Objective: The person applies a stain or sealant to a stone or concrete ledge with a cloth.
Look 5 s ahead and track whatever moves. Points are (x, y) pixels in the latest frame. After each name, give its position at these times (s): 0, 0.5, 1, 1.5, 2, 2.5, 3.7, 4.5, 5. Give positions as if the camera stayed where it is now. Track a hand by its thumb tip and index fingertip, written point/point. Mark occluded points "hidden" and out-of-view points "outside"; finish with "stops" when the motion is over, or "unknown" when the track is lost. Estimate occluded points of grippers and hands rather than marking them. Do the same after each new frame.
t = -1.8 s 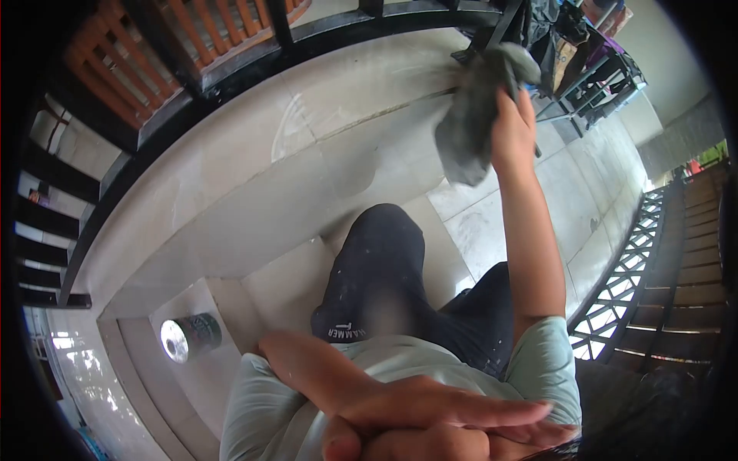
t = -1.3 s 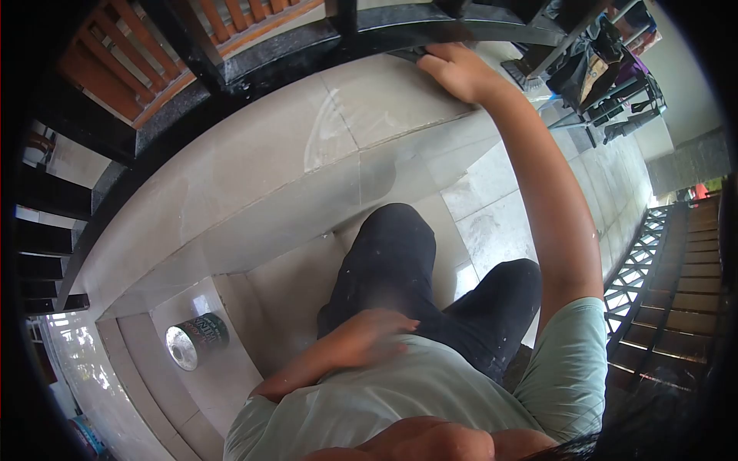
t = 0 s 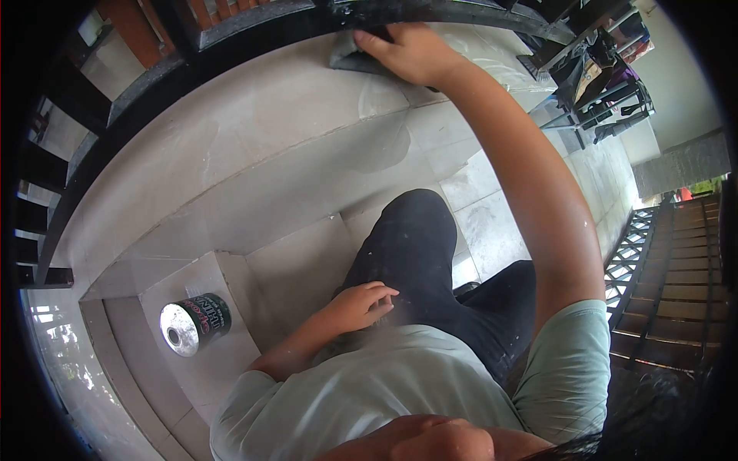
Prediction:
gray cloth rag: (352, 53) (385, 54) (416, 48) (491, 46) (435, 37) (419, 45) (419, 32) (342, 71) (504, 56)
right hand: (355, 43)/(362, 31) (353, 80)/(347, 60) (396, 69)/(394, 45) (486, 54)/(488, 41) (430, 46)/(434, 33) (413, 70)/(414, 46) (416, 41)/(417, 31) (282, 129)/(304, 73) (478, 56)/(491, 43)

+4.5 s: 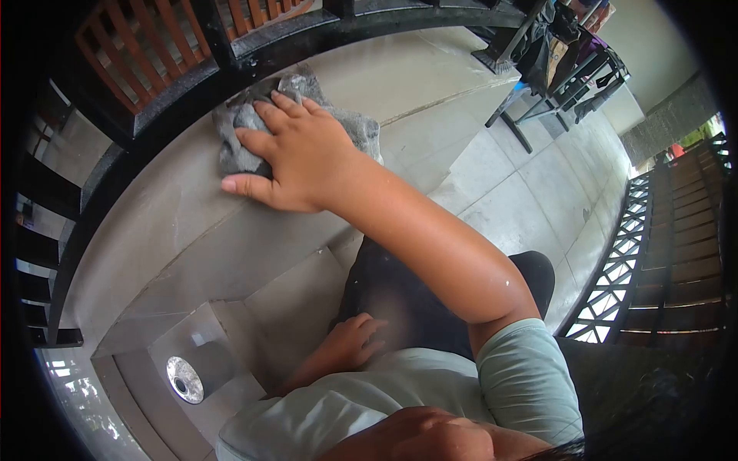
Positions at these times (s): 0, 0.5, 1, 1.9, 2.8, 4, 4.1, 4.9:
gray cloth rag: (277, 118) (454, 56) (348, 74) (185, 161) hidden (405, 45) (389, 59) (450, 56)
right hand: (228, 190)/(245, 126) (424, 63)/(439, 45) (322, 112)/(350, 63) (182, 178)/(189, 135) (157, 154)/(180, 149) (403, 53)/(411, 39) (387, 78)/(389, 58) (445, 72)/(450, 52)

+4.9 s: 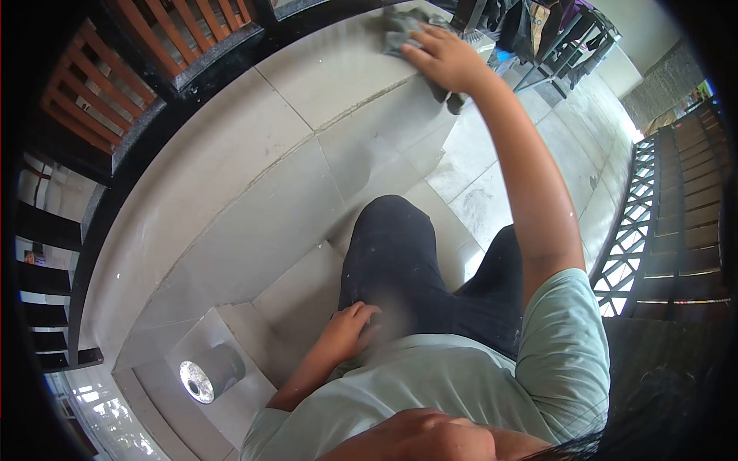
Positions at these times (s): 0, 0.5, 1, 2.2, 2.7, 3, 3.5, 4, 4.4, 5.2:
gray cloth rag: (411, 35) (421, 37) (432, 43) (479, 29) (448, 46) (469, 41) (490, 34) (493, 42) (492, 47) (501, 84)
left hand: (378, 327)/(378, 313) (382, 325)/(384, 310) (379, 318)/(378, 309) (470, 263)/(461, 249) (476, 266)/(467, 255) (473, 260)/(464, 248) (474, 255)/(465, 243) (472, 250)/(463, 239) (476, 252)/(467, 241) (463, 242)/(453, 231)
right hand: (406, 51)/(412, 30) (423, 62)/(429, 51) (427, 72)/(433, 54) (451, 53)/(465, 40) (438, 94)/(447, 65) (448, 80)/(460, 48) (507, 48)/(489, 33) (492, 48)/(496, 37) (479, 48)/(480, 43) (496, 85)/(492, 82)

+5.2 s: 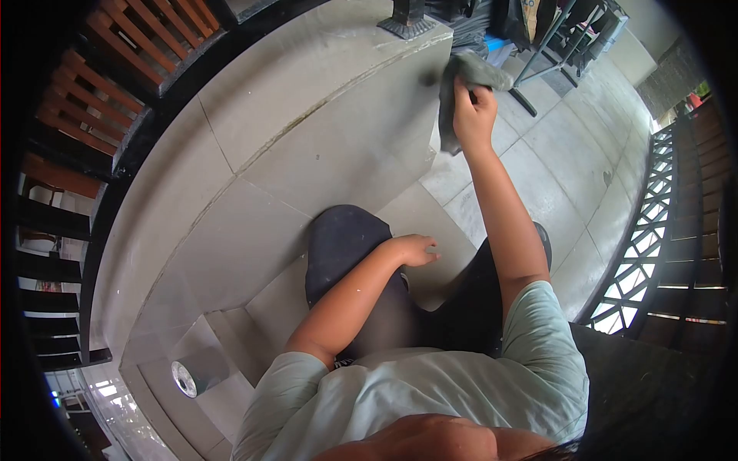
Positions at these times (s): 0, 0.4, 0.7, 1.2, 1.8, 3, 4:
gray cloth rag: (467, 78) (452, 50) (460, 49) (460, 49) (443, 66) (469, 60) (497, 94)
left hand: (439, 257)/(433, 243) (441, 258)/(435, 245) (441, 259)/(434, 246) (442, 260)/(436, 245) (439, 260)/(433, 246) (438, 259)/(433, 247) (449, 277)/(461, 259)
right hand: (460, 81)/(457, 77) (436, 52)/(438, 42) (445, 43)/(452, 35) (441, 49)/(444, 41) (428, 63)/(429, 52) (450, 47)/(452, 41) (541, 91)/(515, 70)

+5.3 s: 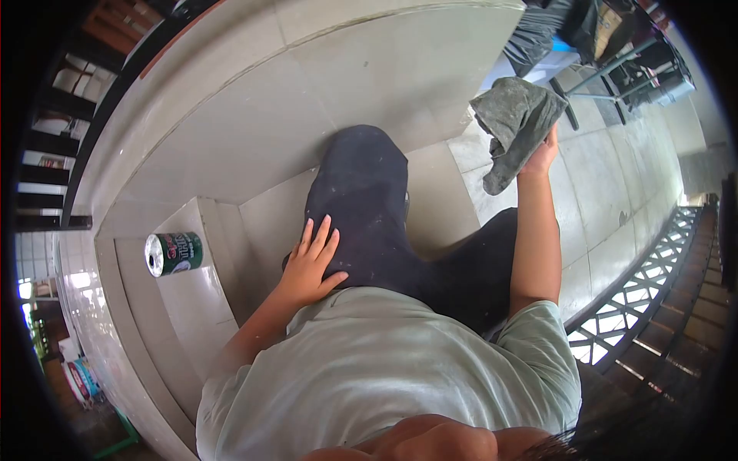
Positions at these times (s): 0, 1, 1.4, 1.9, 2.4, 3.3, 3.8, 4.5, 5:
gray cloth rag: (515, 121) (502, 130) (501, 130) (504, 130) (486, 161) (467, 147) (480, 150) (485, 152) (492, 147)
green metal can: (174, 254) (172, 252) (171, 246) (306, 173) (429, 151) (405, 171) (416, 154) (431, 144) (434, 154)
left hand: (343, 274)/(338, 235) (184, 240)/(156, 269) (189, 246)/(152, 254) (330, 224)/(276, 151) (417, 191)/(421, 111) (404, 188)/(418, 135) (420, 168)/(434, 138) (438, 153)/(440, 132) (435, 170)/(449, 129)
right hand: (556, 117)/(532, 94) (548, 121)/(514, 103) (543, 117)/(514, 101) (542, 119)/(511, 102) (521, 161)/(487, 134) (463, 163)/(445, 143) (482, 165)/(450, 142) (484, 162)/(446, 152) (508, 153)/(475, 133)

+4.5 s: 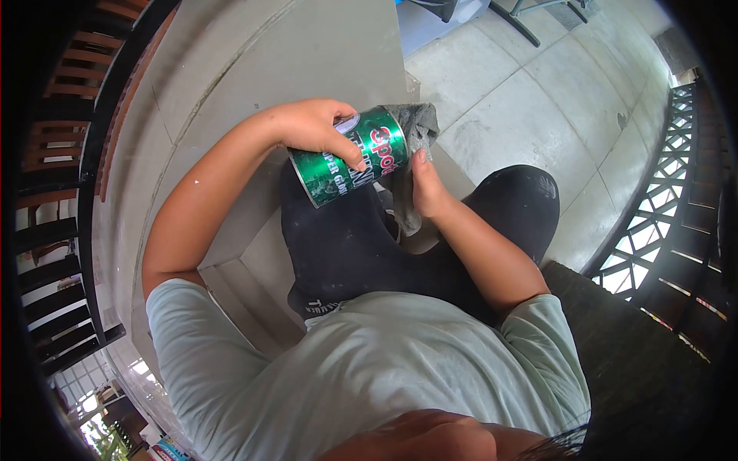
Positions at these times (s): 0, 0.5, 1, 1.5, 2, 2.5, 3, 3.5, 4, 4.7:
gray cloth rag: (416, 133) (416, 128) (409, 131) (405, 134) (414, 128) (287, 8) outside outside outside outside
green metal can: (348, 157) (354, 167) (356, 173) (344, 193) (236, 259) (197, 351) (201, 361) stops
left hand: (352, 168)/(357, 136) (357, 187)/(363, 129) (354, 213)/(337, 137) (345, 236)/(324, 163) (263, 278)/(208, 254) (207, 346)/(188, 355) (206, 354)/(193, 366) (209, 350)/(201, 366) (214, 363)/(206, 398) (331, 306)/(312, 265)
right hand: (415, 147)/(377, 149) (434, 128)/(392, 120) (468, 112)/(406, 107) (414, 123)/(409, 110) (485, 105)/(431, 82) outside outside outside (242, 13)/outside (215, 6)/outside

